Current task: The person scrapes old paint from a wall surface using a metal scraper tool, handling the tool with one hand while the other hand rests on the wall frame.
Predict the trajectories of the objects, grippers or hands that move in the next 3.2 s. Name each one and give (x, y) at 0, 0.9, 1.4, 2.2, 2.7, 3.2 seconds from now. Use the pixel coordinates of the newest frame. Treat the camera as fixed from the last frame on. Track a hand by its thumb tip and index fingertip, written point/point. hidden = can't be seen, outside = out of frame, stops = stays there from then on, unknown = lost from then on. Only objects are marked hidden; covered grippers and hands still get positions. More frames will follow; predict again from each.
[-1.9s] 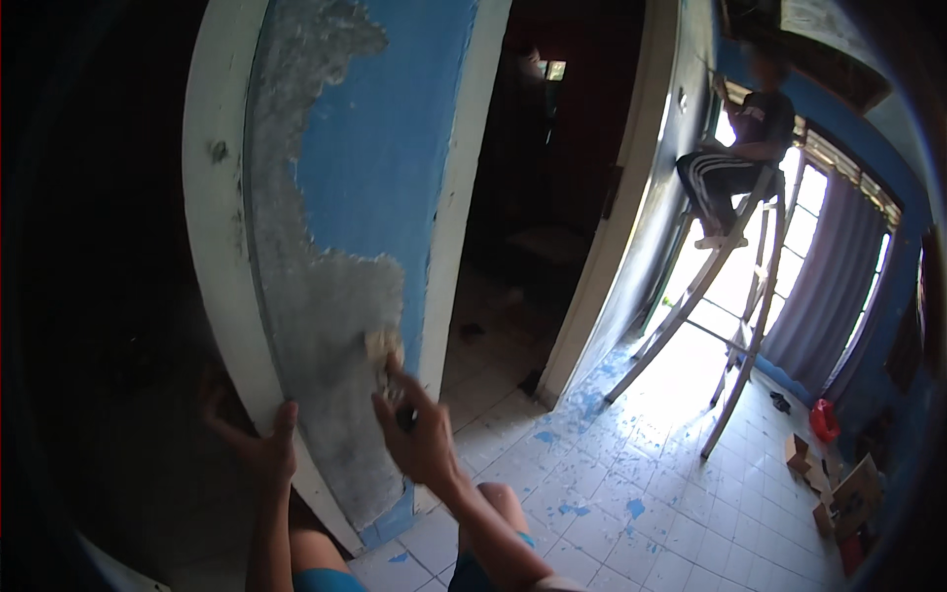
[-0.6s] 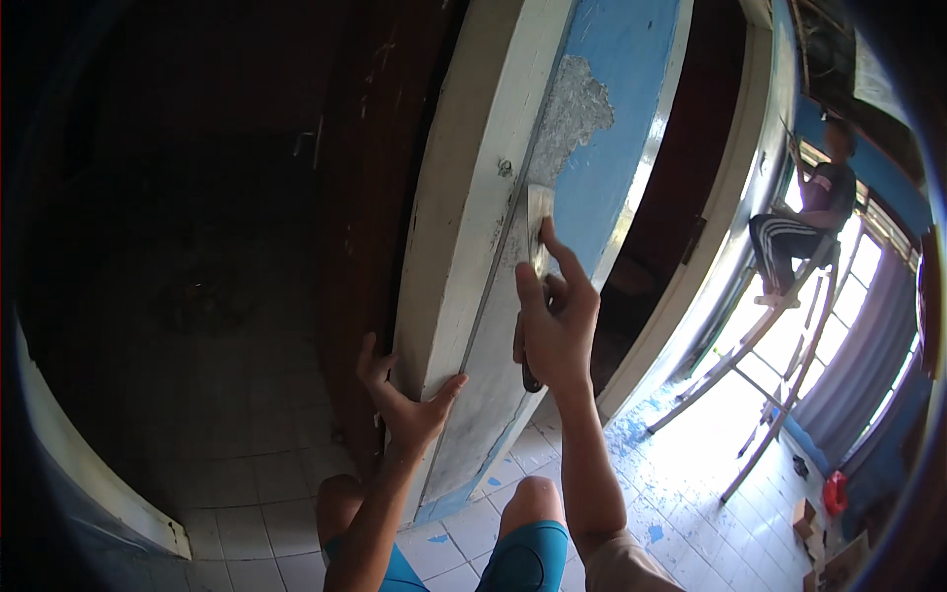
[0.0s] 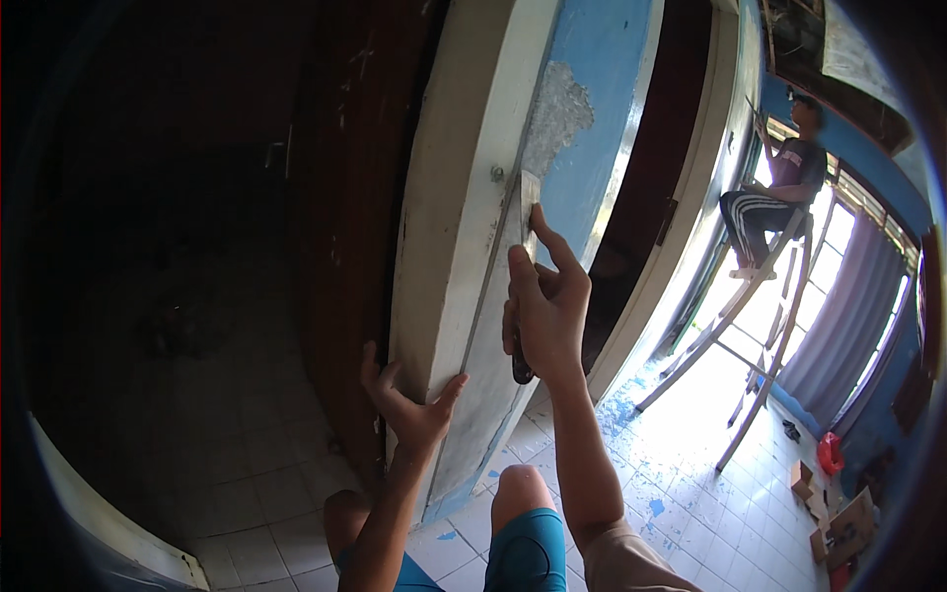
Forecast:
metal paint scraper with dark handle: (527, 266) (522, 289) (527, 294) (517, 317) (521, 307) (518, 323)
right hand: (506, 269)/(526, 231) (509, 290)/(523, 253) (508, 287)/(521, 249) (502, 312)/(511, 274) (507, 309)/(515, 276) (502, 322)/(510, 285)

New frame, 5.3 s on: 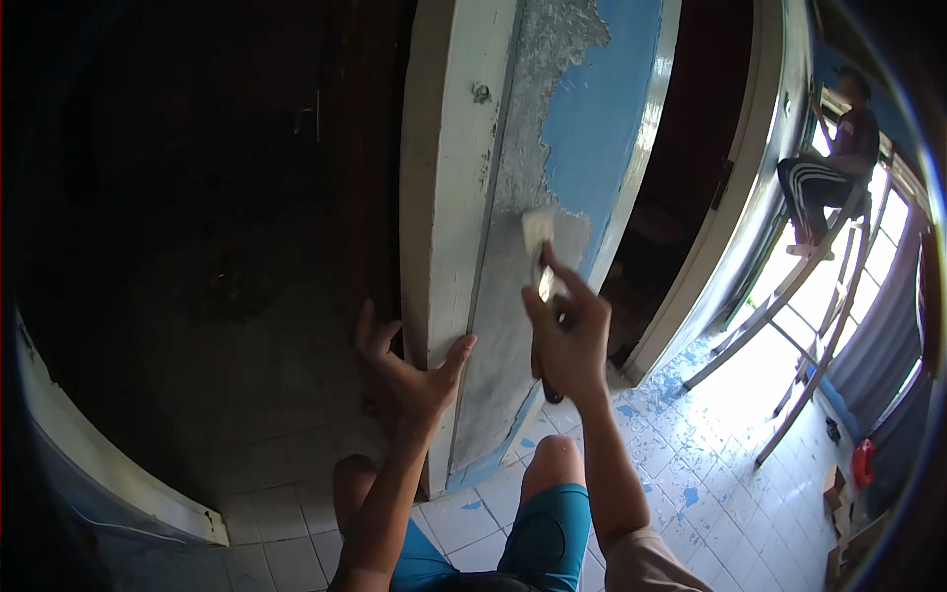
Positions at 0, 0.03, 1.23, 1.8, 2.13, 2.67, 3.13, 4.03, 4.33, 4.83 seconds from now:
metal paint scraper with dark handle: (545, 292) (550, 276) (544, 472) (509, 497) (522, 498) (490, 450) (483, 454) (550, 409) (557, 407) (521, 435)
left hand: (467, 341)/(390, 322) (467, 342)/(390, 323) (449, 340)/(373, 321) (452, 336)/(382, 313) (422, 329)/(364, 308) (429, 325)/(348, 307) (427, 327)/(344, 306) (434, 328)/(355, 311) (447, 333)/(368, 314) (441, 333)/(365, 319)
right hand: (526, 288)/(543, 241) (527, 282)/(544, 237) (542, 486)/(537, 450) (509, 516)/(515, 492) (514, 510)/(521, 492) (480, 464)/(496, 439) (477, 464)/(496, 439) (511, 411)/(540, 418) (515, 409)/(543, 409) (492, 445)/(514, 444)

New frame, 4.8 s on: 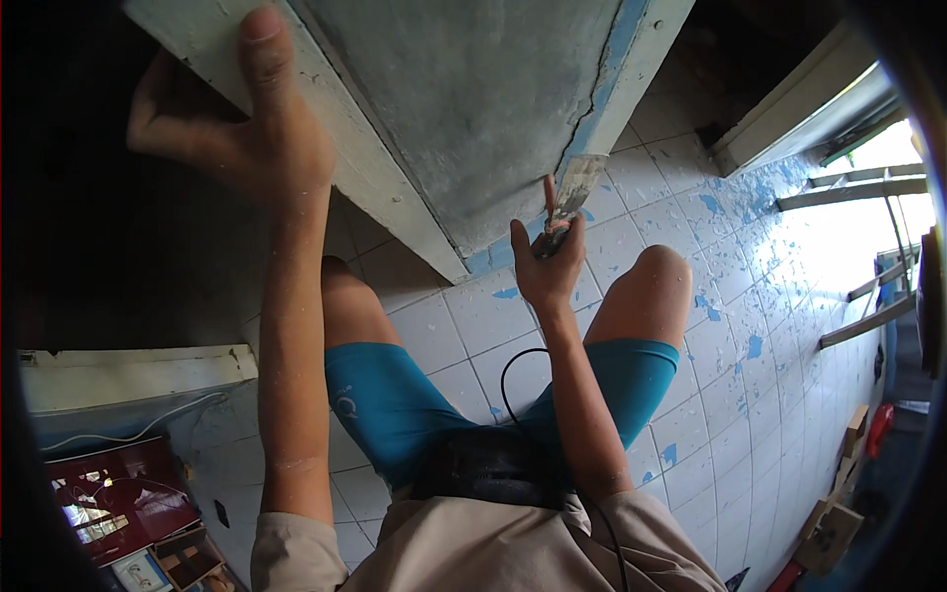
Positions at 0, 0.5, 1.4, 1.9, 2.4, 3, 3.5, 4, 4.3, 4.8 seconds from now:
metal paint scraper with dark handle: (564, 212) (562, 215) (560, 227) (559, 224) (563, 220) (559, 219) (565, 213) (569, 183) (558, 203) (552, 211)
left hand: (261, 19)/(166, 75) (255, 13)/(160, 75) (237, 28)/(151, 90) (224, 27)/(142, 96) (224, 33)/(130, 107) (229, 26)/(129, 110) (215, 31)/(127, 101) (217, 27)/(127, 101) (218, 26)/(129, 103) (226, 24)/(131, 102)
right hand: (517, 224)/(552, 225) (552, 209)/(550, 226) (566, 211)/(541, 236) (565, 203)/(545, 235) (567, 200)/(554, 223) (561, 200)/(544, 222) (570, 193)/(551, 216) (570, 176)/(553, 203) (561, 194)/(546, 229) (559, 197)/(539, 233)

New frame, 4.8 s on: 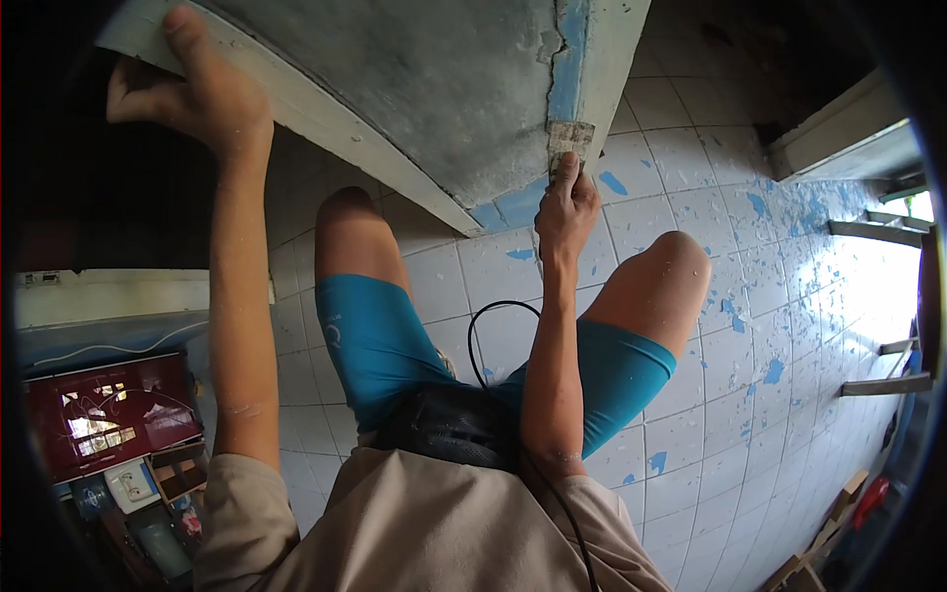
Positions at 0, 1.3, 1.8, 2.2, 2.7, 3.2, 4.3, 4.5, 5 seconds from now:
metal paint scraper with dark handle: (564, 172) (589, 112) (577, 205) (574, 198) (572, 190) (567, 186) (560, 190) (558, 190) (566, 182)
left hand: (185, 4)/(132, 65) (180, 9)/(134, 63) (190, 12)/(144, 60) (196, 6)/(148, 54) (188, 3)/(141, 62) (190, 3)/(147, 50) (187, 7)/(146, 48) (185, 8)/(144, 49) (189, 5)/(135, 65)
right hand: (570, 157)/(549, 194) (587, 113)/(562, 150) (596, 180)/(577, 164) (580, 156)/(568, 168) (575, 136)/(562, 171) (576, 141)/(562, 170) (581, 143)/(555, 173) (581, 143)/(555, 172) (587, 134)/(566, 163)

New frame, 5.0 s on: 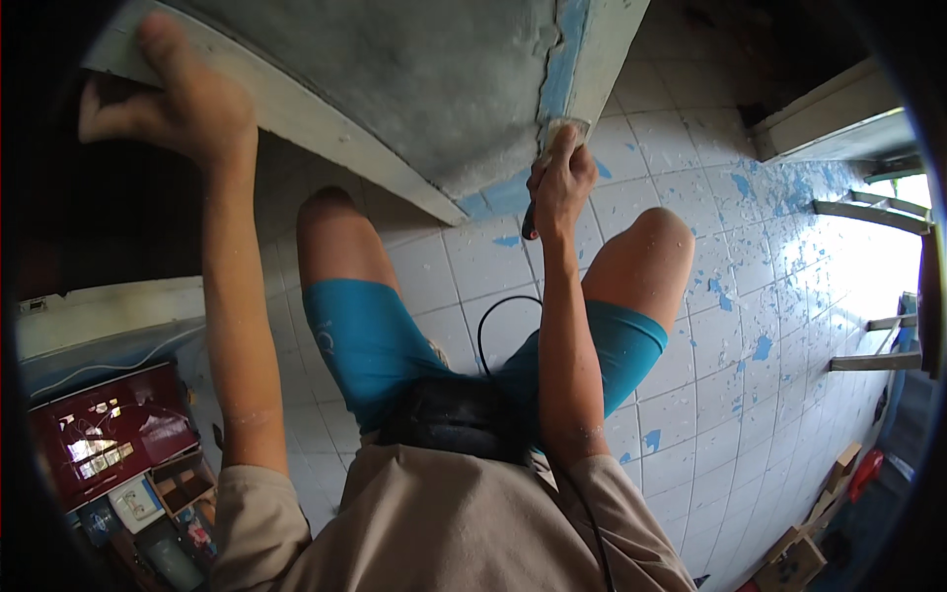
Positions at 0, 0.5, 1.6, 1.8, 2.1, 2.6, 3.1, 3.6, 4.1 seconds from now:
metal paint scraper with dark handle: (552, 172) (542, 184) (544, 174) (558, 157) (558, 148) (547, 153) (588, 195) (599, 235) hidden
left hand: (161, 12)/(106, 80) (165, 11)/(118, 74) (157, 16)/(106, 84) (162, 14)/(104, 85) (161, 8)/(107, 78) (166, 31)/(121, 79) (204, 15)/(140, 59) (212, 38)/(159, 64) (242, 26)/(170, 51)
right hand: (573, 123)/(552, 152) (550, 139)/(533, 168) (566, 118)/(537, 146) (567, 115)/(543, 140) (568, 111)/(542, 140) (559, 111)/(536, 144) (613, 153)/(589, 154) (595, 219)/(600, 176) unknown

